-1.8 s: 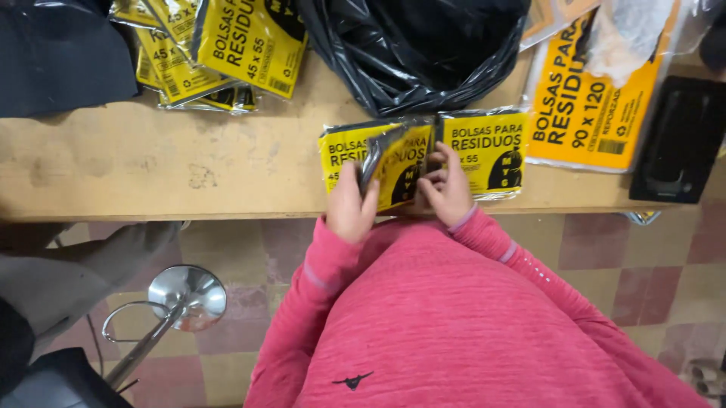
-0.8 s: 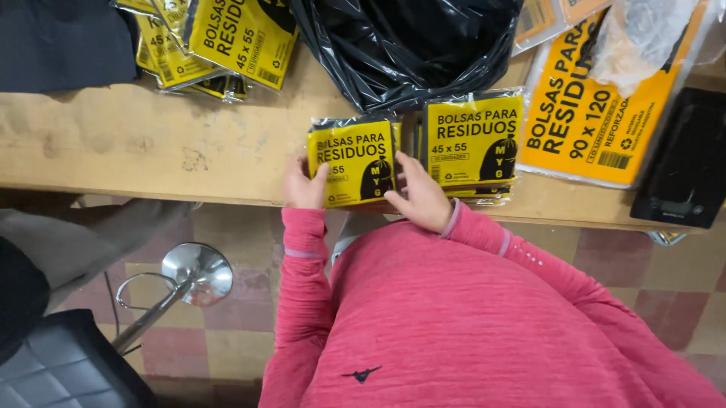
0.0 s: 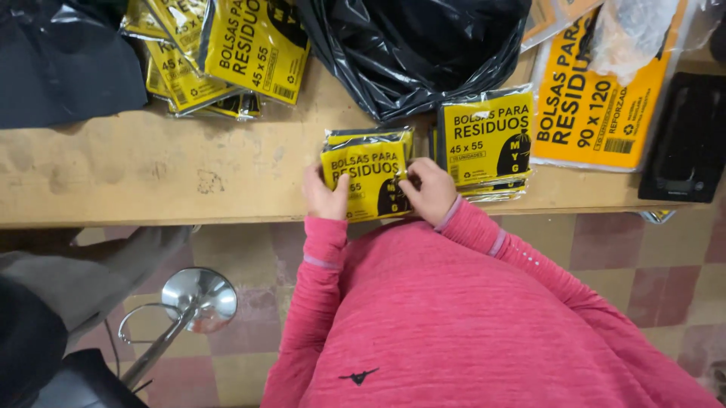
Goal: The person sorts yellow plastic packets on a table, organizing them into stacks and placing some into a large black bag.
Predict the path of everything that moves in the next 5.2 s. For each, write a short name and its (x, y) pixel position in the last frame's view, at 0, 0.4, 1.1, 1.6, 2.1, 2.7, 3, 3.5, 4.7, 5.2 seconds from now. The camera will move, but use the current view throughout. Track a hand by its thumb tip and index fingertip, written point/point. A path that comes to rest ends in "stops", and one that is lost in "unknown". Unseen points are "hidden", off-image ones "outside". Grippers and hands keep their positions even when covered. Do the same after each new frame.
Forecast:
stack of yellow packets: (483, 150) (483, 150) (483, 150) (483, 150) (483, 150) (502, 164) (504, 177) (511, 187) (470, 166) (459, 164)
yellow 45x55 packet: (366, 178) (370, 190) (470, 156) (473, 162) (473, 162) hidden hidden hidden hidden hidden
yellow 45x55 packet: (368, 137) (368, 137) (368, 137) (379, 192) (476, 185) (538, 163) (544, 182) (556, 211) hidden hidden
left hand: (345, 175)/(325, 163) (345, 198)/(336, 186) (394, 174)/(376, 159) (350, 187)/(326, 176) (411, 191)/(401, 161) (473, 168)/(443, 157) (487, 176)/(474, 160) (478, 202)/(456, 162) (448, 209)/(419, 126) (438, 189)/(435, 152)
right hand: (402, 181)/(411, 175) (405, 188)/(414, 182) (525, 145)/(541, 136) (396, 234)/(393, 198) (486, 163)/(498, 136) (524, 154)/(542, 141) (510, 182)/(507, 163) (511, 201)/(526, 159) (468, 196)/(484, 132) (488, 191)/(490, 130)

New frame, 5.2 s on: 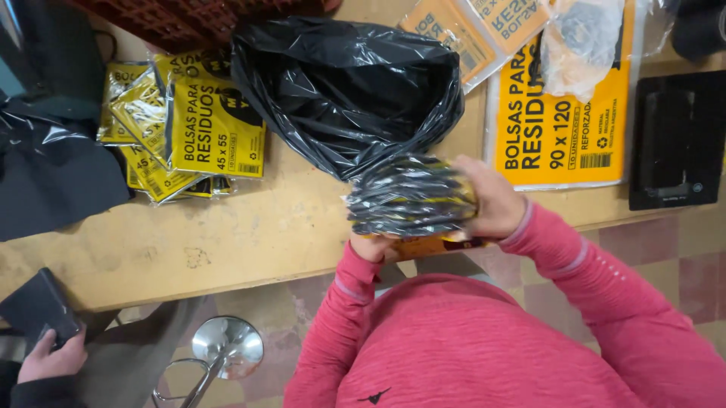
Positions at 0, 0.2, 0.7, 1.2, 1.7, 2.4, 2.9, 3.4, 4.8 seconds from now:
stack of yellow packets: (413, 204) (414, 186) (362, 103) (370, 97) (380, 160) (398, 152) (373, 147) (368, 146) (354, 144)
large black plastic bag: (347, 94) (347, 94) (347, 94) (362, 152) (384, 171) (373, 164) (354, 170) (362, 120) (337, 115)
left hand: (407, 226)/(399, 192) (387, 224)/(387, 181) (336, 139)/(328, 118) (361, 200)/(340, 189) (301, 165)/(285, 149) (366, 171)/(333, 142) (364, 223)/(373, 207) (393, 183)/(389, 168) (289, 245)/(282, 235)
right hand: (451, 223)/(442, 167) (478, 185)/(455, 143) (459, 129)/(405, 80) (402, 100)/(381, 103) (403, 141)/(389, 124) (391, 140)/(382, 143) (375, 143)/(378, 131) (431, 165)/(432, 157) outside

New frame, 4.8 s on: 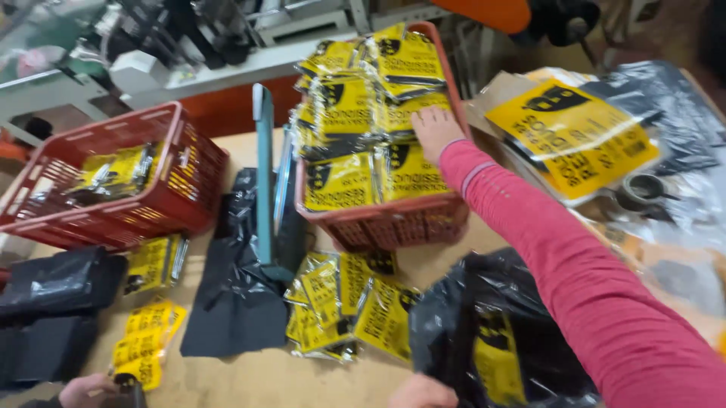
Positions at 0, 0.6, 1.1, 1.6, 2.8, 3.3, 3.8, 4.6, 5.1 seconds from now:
small bunch of yellow packets: (414, 113) (386, 109) (409, 152) (410, 152) (366, 394) (343, 394) (351, 400) outside outside
right hand: (423, 144)/(413, 118) (402, 119)/(398, 103) (396, 155)/(399, 125) (401, 144)/(413, 144) outside (374, 388)/(377, 364) (381, 392)/(383, 389) outside/(395, 402) outside

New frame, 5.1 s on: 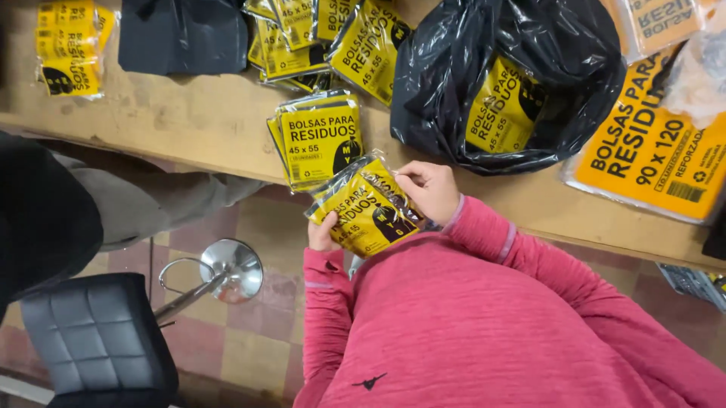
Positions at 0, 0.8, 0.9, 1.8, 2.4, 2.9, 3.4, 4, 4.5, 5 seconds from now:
small bunch of yellow packets: (365, 207) (353, 204) (346, 203) (307, 189) (304, 194) (306, 193) (305, 196) (300, 201) (306, 198) (305, 201)
yellow 45x55 packet: (391, 187) (368, 174) (353, 160) (294, 86) (294, 86) (294, 86) (294, 86) (294, 86) (294, 86) hidden
yellow 45x55 packet: (321, 141) (321, 141) (321, 141) (325, 157) (197, 53) (108, 74) stops
yellow 45x55 packet: hidden hidden hidden hidden (341, 154) (324, 153) (257, 154) outside stops
yellow 45x55 packet: hidden hidden hidden hidden hidden hidden (137, 158) (137, 158) (282, 159) (256, 89)
left hand: (336, 213)/(330, 194) (335, 210)/(335, 191) (327, 207)/(327, 190) (288, 191)/(289, 180) (285, 198)/(285, 187) stops
right hand: (398, 180)/(394, 178) (378, 152)/(380, 154) (363, 132)/(365, 136) (367, 155)/(373, 146) (305, 34)/(316, 30) (366, 152)/(376, 141) (321, 145)/(328, 142) (341, 89)/(354, 78) (349, 152)/(352, 149) (304, 56)/(305, 57)

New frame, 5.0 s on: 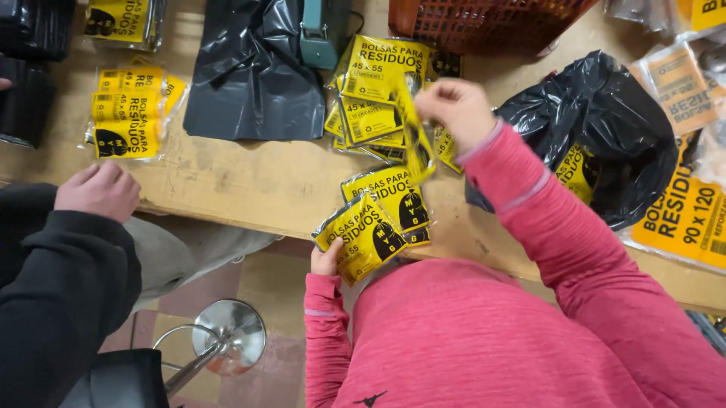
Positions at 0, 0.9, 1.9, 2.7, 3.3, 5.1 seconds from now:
small bunch of yellow packets: (360, 238) (361, 239) (360, 237) (359, 239) (374, 218) (430, 159)
yellow 45x55 packet: (415, 130) (390, 88) hidden hidden hidden hidden
yellow 45x55 packet: (388, 197) (386, 198) (384, 89) (384, 89) hidden hidden
yellow 45x55 packet: hidden hidden (386, 201) (397, 104) (384, 67) (384, 67)
left hand: (340, 238)/(337, 228) (341, 241)/(339, 231) (341, 239)/(341, 229) (340, 238)/(339, 226) (354, 221)/(353, 205) (234, 150)/(228, 129)
right hand: (422, 103)/(422, 104) (409, 196)/(412, 194) (410, 197)/(419, 186) (385, 114)/(395, 96) (519, 62)/(526, 48) outside

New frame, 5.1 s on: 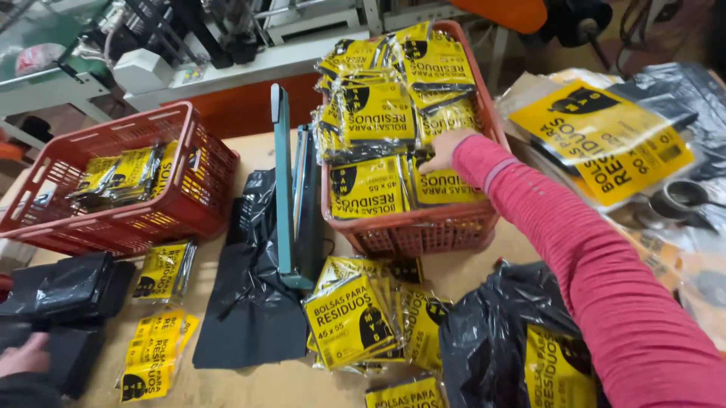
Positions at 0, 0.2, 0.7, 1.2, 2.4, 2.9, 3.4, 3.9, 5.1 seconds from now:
thick bunch of yellow packets: (369, 116) (369, 116) (369, 116) (375, 113) (304, 146) outside outside outside outside
left hand: (238, 407)/(235, 386) (158, 372)/(160, 355) (92, 365)/(85, 361) (86, 339)/(94, 315) (150, 401)/(156, 376) outside outside outside (319, 401)/(335, 396)
right hand: (422, 166)/(437, 145) (425, 133)/(430, 99) (362, 171)/(346, 123) (345, 159)/(330, 141) (328, 139)/(325, 123) outside (381, 394)/(378, 380) (377, 396)/(375, 393) outside

